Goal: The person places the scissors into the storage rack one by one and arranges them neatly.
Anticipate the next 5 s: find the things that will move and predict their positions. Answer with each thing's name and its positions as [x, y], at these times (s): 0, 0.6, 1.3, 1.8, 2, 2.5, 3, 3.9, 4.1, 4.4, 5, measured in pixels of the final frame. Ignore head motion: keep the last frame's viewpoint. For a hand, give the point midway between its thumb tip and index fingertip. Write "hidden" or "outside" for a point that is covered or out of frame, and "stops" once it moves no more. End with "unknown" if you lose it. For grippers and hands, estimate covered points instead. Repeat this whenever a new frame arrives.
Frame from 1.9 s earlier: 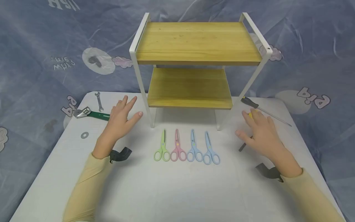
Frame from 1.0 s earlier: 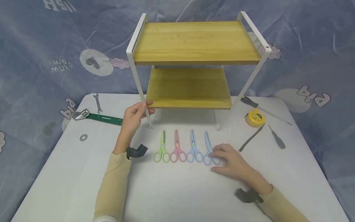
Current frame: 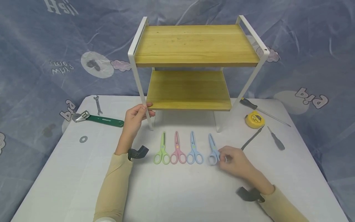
light blue scissors: [215, 151] [212, 150] [187, 81] [164, 48] [157, 48] [151, 47] stops
light blue scissors: [194, 150] [194, 150] [194, 150] [194, 150] [194, 150] [194, 150] [194, 150] [194, 150] [193, 151] [194, 151] [211, 119]
right hand: [226, 164] [222, 156] [196, 97] [169, 57] [162, 56] [161, 57] [165, 62] [205, 168] [205, 166] [206, 165] [232, 141]

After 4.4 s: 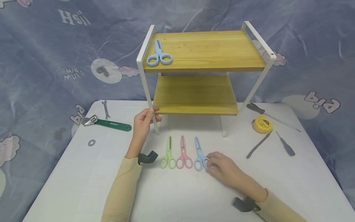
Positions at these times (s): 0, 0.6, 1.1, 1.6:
light blue scissors: [200, 155] [218, 122] [199, 52] [184, 52]
right hand: [212, 169] [239, 144] [216, 70] [192, 62]

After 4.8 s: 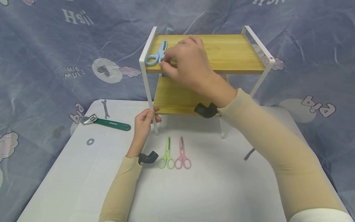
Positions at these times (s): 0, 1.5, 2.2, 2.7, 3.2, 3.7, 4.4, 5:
pink scissors: [182, 155] [182, 155] [182, 155] [184, 156] [184, 156] [184, 156] [188, 155] [231, 111]
right hand: [170, 63] [188, 126] [193, 171] [195, 172] [195, 171] [196, 171] [198, 163] [256, 122]

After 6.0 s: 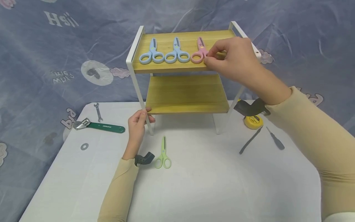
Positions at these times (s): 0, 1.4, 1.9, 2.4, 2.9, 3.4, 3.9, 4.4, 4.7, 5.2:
light green scissors: [163, 154] [163, 154] [163, 154] [167, 155] [167, 154] [180, 142] [220, 90] [234, 36] [228, 48] [226, 48]
right hand: [212, 59] [170, 164] [170, 169] [175, 167] [174, 162] [190, 150] [241, 105] [246, 41] [243, 54] [240, 56]

